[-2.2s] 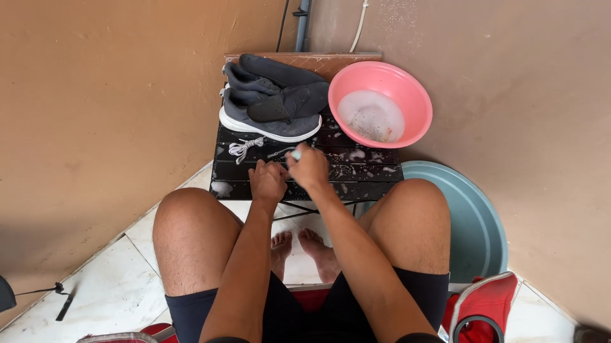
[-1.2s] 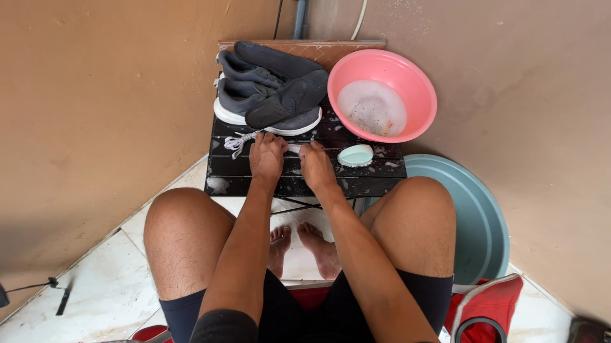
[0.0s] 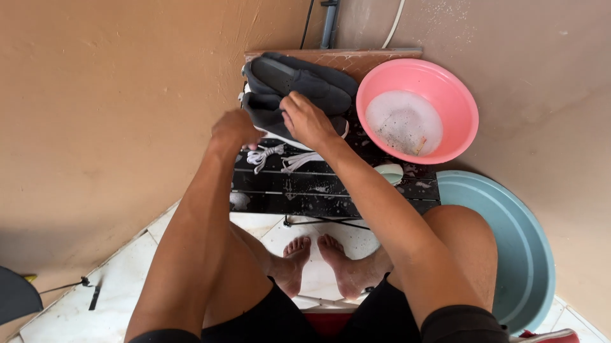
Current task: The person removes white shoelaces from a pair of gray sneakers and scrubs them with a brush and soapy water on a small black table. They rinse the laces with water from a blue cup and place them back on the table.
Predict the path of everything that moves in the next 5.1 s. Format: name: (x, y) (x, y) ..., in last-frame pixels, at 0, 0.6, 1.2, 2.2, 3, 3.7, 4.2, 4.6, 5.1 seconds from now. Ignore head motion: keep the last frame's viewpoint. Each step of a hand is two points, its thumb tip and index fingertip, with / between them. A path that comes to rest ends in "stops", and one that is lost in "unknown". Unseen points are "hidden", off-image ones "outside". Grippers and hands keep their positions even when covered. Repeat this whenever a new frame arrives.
white shoelace: (264, 155) (288, 161) (339, 146) (354, 145) (358, 145) (365, 160) (349, 155) (341, 150) (343, 166)
left hand: (261, 134)/(257, 143) (287, 160)/(279, 161) (340, 141)/(342, 136) (356, 160)/(344, 148) (352, 165)/(351, 153) (347, 169)/(356, 161) (340, 163)/(348, 147) (329, 161)/(333, 148) (332, 172)/(333, 164)
right hand: (283, 113)/(283, 108) (351, 161)/(349, 162) (345, 141)/(346, 140) (364, 149)/(365, 145) (365, 156)/(367, 152) (380, 163)/(376, 146) (382, 157)/(358, 134) (351, 159)/(361, 121) (399, 139)/(388, 144)

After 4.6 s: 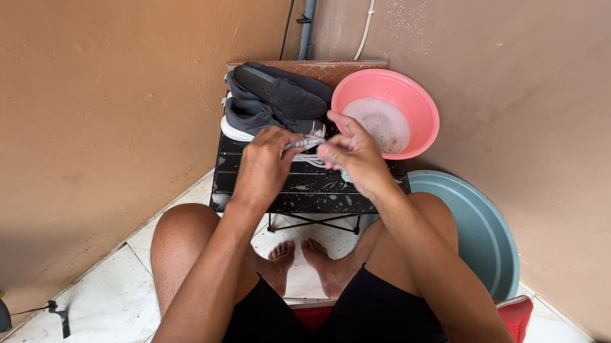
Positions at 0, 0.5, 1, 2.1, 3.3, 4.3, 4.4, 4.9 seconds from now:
white shoelace: (310, 139) (313, 155) (294, 129) (308, 132) (295, 126) (262, 136) (264, 136) (273, 150)
left hand: (301, 149)/(303, 138) (302, 158)/(303, 150) (289, 137)/(284, 131) (298, 130)/(304, 131) (287, 127)/(283, 146) (268, 94)/(259, 112) (263, 91)/(257, 109) (255, 127)/(237, 130)
right hand: (320, 148)/(329, 117) (362, 130)/(352, 135) (353, 191)/(355, 203) (328, 124)/(321, 117) (363, 115)/(364, 114) (277, 192)/(281, 190) (279, 190)/(284, 184) (297, 159)/(292, 153)

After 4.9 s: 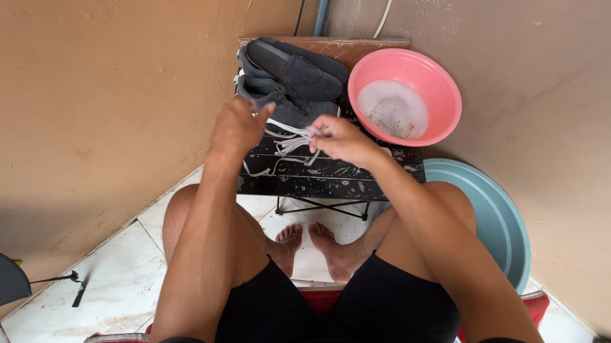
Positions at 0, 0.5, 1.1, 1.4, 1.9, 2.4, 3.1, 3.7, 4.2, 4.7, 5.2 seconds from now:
white shoelace: (288, 131) (315, 133) (308, 129) (311, 131) (319, 131) (328, 122) (367, 110) (324, 125) (356, 79) (353, 104) (375, 104)
left hand: (270, 106)/(251, 109) (317, 108)/(314, 110) (302, 111)/(299, 111) (326, 106)/(326, 100) (332, 104)/(326, 97) (334, 97)/(336, 67) (302, 91)/(308, 111) (340, 100)/(345, 116) (321, 111)/(300, 126) (374, 159)/(375, 128) (356, 139)/(335, 156)
right hand: (314, 142)/(309, 135) (319, 120)/(322, 116) (349, 118)/(340, 100) (344, 102)/(344, 98) (331, 110)/(331, 108) (324, 117)/(316, 121) (470, 72)/(453, 78) (352, 124)/(347, 68) (387, 69)/(372, 82) (375, 53)/(370, 83) (418, 27)/(418, 57)

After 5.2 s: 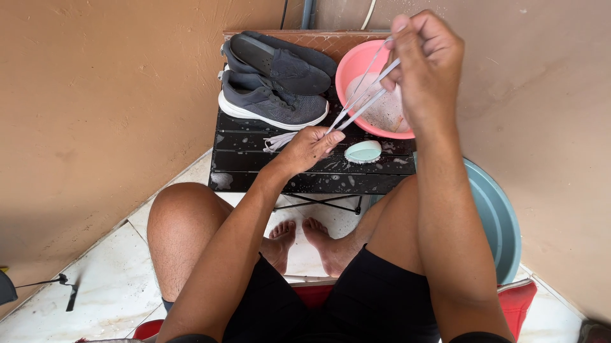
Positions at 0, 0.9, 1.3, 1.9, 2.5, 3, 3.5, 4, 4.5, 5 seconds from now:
white shoelace: (282, 140) (282, 140) (282, 140) (282, 140) (282, 140) (282, 140) (297, 149) (263, 143) (246, 137) (260, 139)
white shoelace: (360, 97) (353, 122) (322, 149) (309, 154) (321, 162) (303, 171) (295, 174) stops
left hand: (342, 133)/(322, 151) (324, 141)/(325, 158) (324, 138)/(333, 147) (299, 126)/(322, 135) (300, 154)/(302, 170) (292, 168)/(289, 167) (280, 146)/(273, 135) (254, 142)/(246, 141) (239, 133)/(233, 132) (246, 125)/(242, 114)
right hand: (398, 17)/(399, 48) (388, 88)/(363, 77) (321, 135)/(316, 127) (307, 149)/(301, 144) (315, 173)/(301, 158) (312, 170)/(310, 164) (304, 148)/(308, 138) (285, 149)/(288, 145) (273, 141)/(274, 136) (302, 143)/(299, 130)

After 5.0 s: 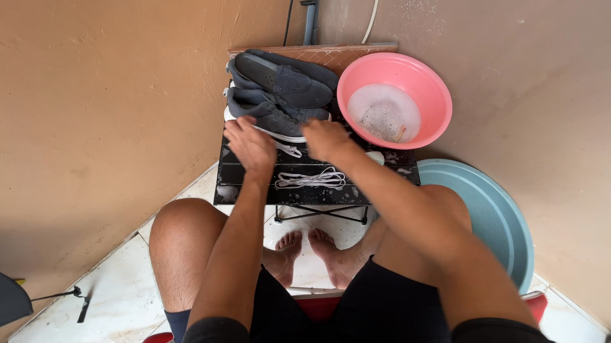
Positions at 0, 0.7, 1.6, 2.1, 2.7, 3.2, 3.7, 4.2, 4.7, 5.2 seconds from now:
mint green scrub brush: (372, 159) (377, 119) (376, 147) (375, 162) stops
white shoelace: (310, 179) (321, 178) (323, 177) (321, 174) (309, 175) (311, 175) (311, 173) (310, 174) (314, 171) (315, 165)
left hand: (256, 134)/(251, 124) (294, 183)/(294, 176) (305, 170)/(305, 168) (306, 175)/(305, 172) (299, 168)/(304, 167) (301, 170)/(301, 170) (304, 162)/(300, 158) (291, 173)/(291, 173) (303, 173)/(304, 169) (305, 172)/(306, 162)
right hand: (310, 151)/(307, 138) (368, 98)/(376, 96) (341, 144)/(354, 139) (343, 147)/(345, 146) (320, 170)/(323, 170) (323, 172)/(324, 174) (316, 168)/(317, 166) (325, 170)/(322, 166) (324, 179)/(321, 162) (327, 165)/(324, 158)

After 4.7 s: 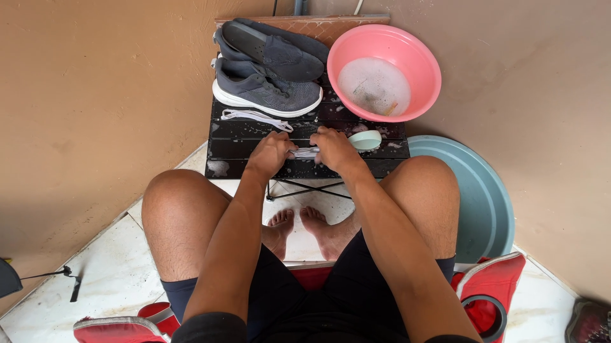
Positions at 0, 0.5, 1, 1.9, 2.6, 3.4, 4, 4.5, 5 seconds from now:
mint green scrub brush: (365, 140) (365, 140) (340, 137) (302, 139) (291, 140) (291, 143) (330, 129) (287, 147) (310, 139)
white shoelace: (305, 152) (305, 146) (313, 143) (296, 152) (328, 142) (327, 140) (306, 152) (322, 145) (297, 155)
left hand: (294, 155)/(294, 151) (296, 154)/(296, 144) (295, 150)/(296, 149) (288, 152)/(285, 155) (286, 157)/(283, 158) stops
right hand: (315, 161)/(312, 144) (318, 147)/(315, 140) (336, 129)/(347, 126) (293, 138)/(302, 140) (284, 141)/(291, 139) (284, 144)/(292, 145) (321, 126)/(331, 128) (277, 147)/(287, 147) (302, 138)/(312, 141)

